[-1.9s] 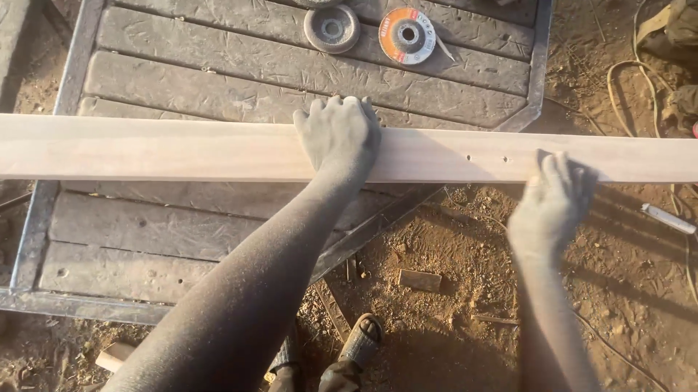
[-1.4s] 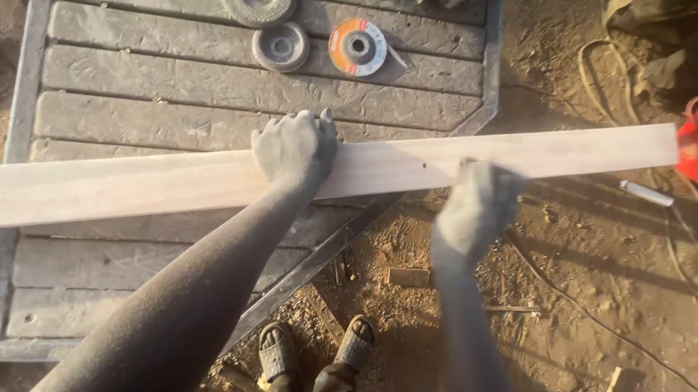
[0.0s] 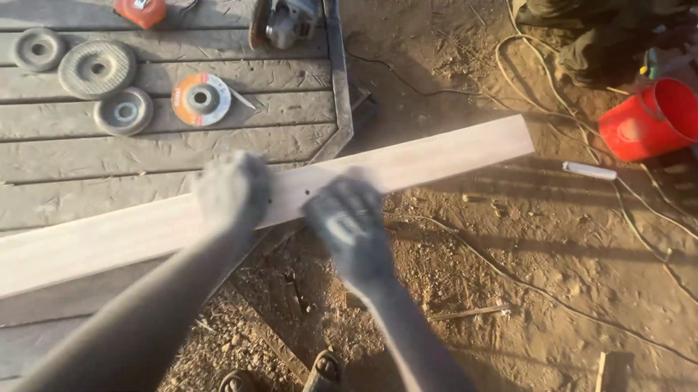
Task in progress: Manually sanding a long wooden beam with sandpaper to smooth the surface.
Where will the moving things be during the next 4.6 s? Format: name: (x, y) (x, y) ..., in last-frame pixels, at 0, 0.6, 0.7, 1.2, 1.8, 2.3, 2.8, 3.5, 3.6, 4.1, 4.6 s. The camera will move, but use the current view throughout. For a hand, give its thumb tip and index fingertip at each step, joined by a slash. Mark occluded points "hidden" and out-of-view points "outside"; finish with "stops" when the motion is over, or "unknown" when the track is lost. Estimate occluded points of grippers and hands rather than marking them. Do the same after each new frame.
long pale wooden beam: (174, 225) (174, 216) (177, 212) (186, 213) (184, 214) (178, 213) (187, 220) (179, 224) (185, 213) (189, 210) (185, 217)
folded grey sandpaper: (344, 191) (490, 126) (478, 131) (515, 142) (529, 149) (495, 160) (425, 186) (521, 126) (514, 127) (412, 156) (477, 138)
left hand: (249, 166)/(238, 174) (275, 152)/(256, 176) (275, 153)/(256, 176) (272, 154)/(257, 179) (269, 160)/(254, 179) (266, 160)/(254, 181) (269, 163)/(254, 179) (262, 157)/(255, 182) (265, 161)/(255, 181) stops
right hand: (321, 217)/(319, 189) (461, 145)/(460, 126) (456, 147)/(453, 129) (495, 155)/(494, 138) (506, 162)/(504, 147) (456, 181)/(456, 163) (422, 196)/(416, 179) (501, 129)/(499, 122) (490, 132)/(483, 124) (403, 166)/(393, 172) (448, 154)/(445, 134)

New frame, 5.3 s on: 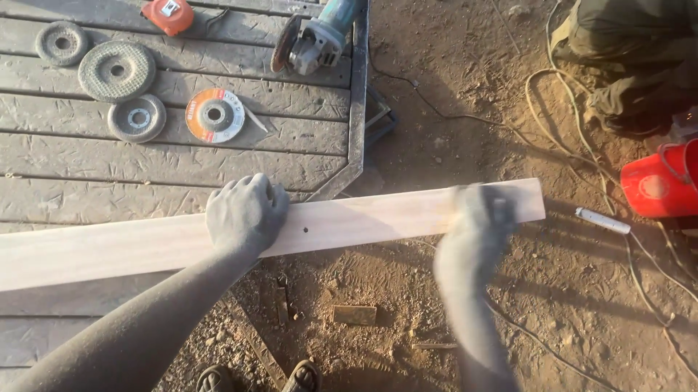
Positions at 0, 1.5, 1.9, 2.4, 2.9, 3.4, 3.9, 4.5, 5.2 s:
long pale wooden beam: (183, 242) (29, 259) outside outside outside outside outside outside outside
folded grey sandpaper: (484, 203) (257, 237) outside outside (29, 252) (157, 218) (172, 218) (180, 222) (122, 267)
left hand: (275, 193)/(266, 205) (77, 208)/(97, 185) outside (30, 277)/(10, 223) (35, 296)/outside outside (33, 305)/outside (56, 293)/(33, 246) outside
right hand: (458, 208)/(459, 189) (227, 230)/(217, 214) outside unknown

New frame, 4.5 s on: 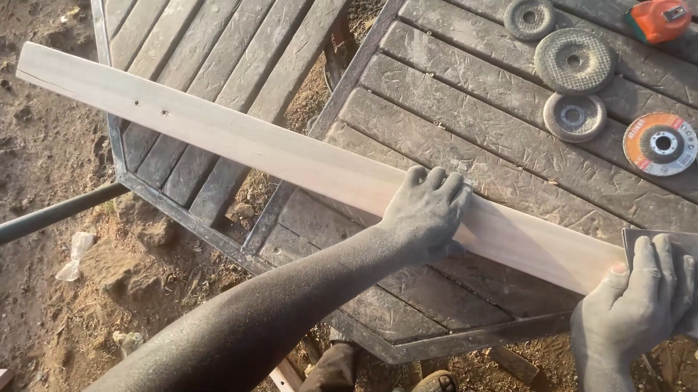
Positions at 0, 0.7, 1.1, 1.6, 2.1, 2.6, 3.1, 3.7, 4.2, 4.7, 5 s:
long pale wooden beam: (360, 183) (451, 254) (411, 240) (481, 261) (526, 273) (522, 276) (545, 284) (550, 283) (590, 304) (583, 303) (586, 300)
folded grey sandpaper: (661, 253) (645, 286) (610, 286) (572, 276) outside (652, 341) (670, 333) (639, 311) outside outside outside
left hand: (447, 243)/(458, 195) (443, 202)/(423, 212) (499, 302)/(504, 239) (504, 199)/(469, 220) (505, 221)/(477, 226) (500, 226)/(476, 227) (528, 234)/(503, 239) (573, 233)/(526, 249) (577, 241)/(536, 253) (564, 239)/(532, 250) (564, 237)/(532, 249)
right hand: (631, 264)/(645, 241) (633, 320)/(637, 292) (552, 307)/(578, 280) (503, 291)/(506, 252) (600, 317)/(617, 294) (579, 329)/(602, 306) (591, 311)/(617, 295) (557, 303)/(584, 281) outside outside outside

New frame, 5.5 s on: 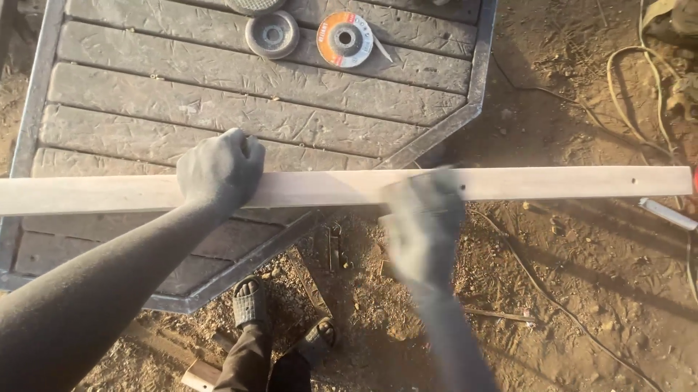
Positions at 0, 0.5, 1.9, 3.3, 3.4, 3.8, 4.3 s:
long pale wooden beam: (289, 189) (286, 191) (221, 199) (270, 199) (274, 199) (271, 200) (268, 201)
folded grey sandpaper: (428, 187) (456, 190) (325, 203) (391, 206) (486, 212) (421, 218) (502, 207)
left hand: (246, 141)/(247, 167) (256, 145)/(244, 166) (200, 210)/(191, 189) (257, 150)/(247, 174) (252, 148)/(247, 169) (251, 151)/(246, 170) (245, 150)/(243, 175)
right hand: (387, 206)/(390, 187) (421, 208)/(423, 186) (282, 227)/(280, 198) (352, 237)/(351, 211) (442, 217)/(448, 194) (387, 236)/(379, 220) (472, 219)/(469, 203)

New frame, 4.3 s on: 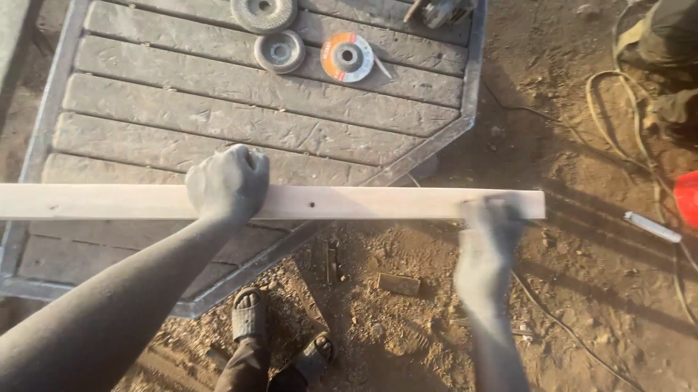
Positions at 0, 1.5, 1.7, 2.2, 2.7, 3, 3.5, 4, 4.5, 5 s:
folded grey sandpaper: (494, 209) (319, 195) (476, 197) (493, 201) (529, 213) (544, 225) (492, 224) (497, 228) (510, 218) (528, 216)
right hand: (467, 222)/(464, 205) (284, 218)/(285, 195) (452, 196)/(451, 181) (465, 202)/(480, 184) (509, 204)/(516, 191) (513, 217)/(533, 204) (482, 245)/(515, 207) (477, 249)/(523, 218) (497, 239)/(535, 208) (513, 242)/(551, 206)

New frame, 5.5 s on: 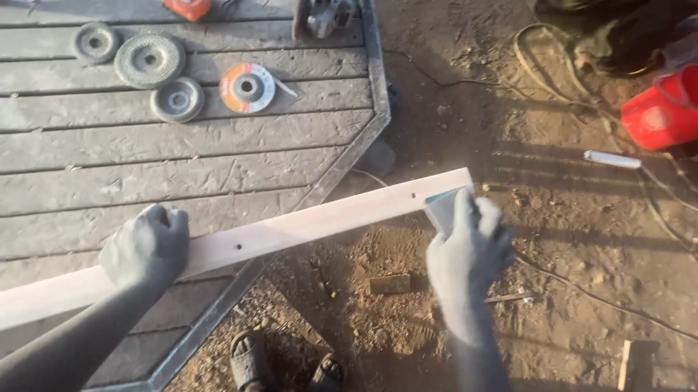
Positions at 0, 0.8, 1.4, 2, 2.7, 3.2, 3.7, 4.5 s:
long pale wooden beam: (216, 250) (213, 253) (210, 251) (186, 259) (195, 256) (189, 257) stops
folded grey sandpaper: (446, 210) (432, 203) (306, 256) (371, 220) (351, 206) (255, 242) (235, 248) (325, 231)
left hand: (171, 213)/(172, 239) (167, 214)/(172, 242) (162, 213)/(170, 239) (158, 213)/(170, 233) (144, 199)/(165, 225) (138, 194)/(158, 224) (148, 203)/(161, 223) (141, 205)/(161, 229)
right hand: (448, 238)/(463, 194) (443, 232)/(448, 183) (317, 255)/(308, 227) (393, 236)/(348, 203) (326, 220)/(336, 191) (227, 267)/(224, 254) (211, 258)/(200, 239) (303, 246)/(297, 227)

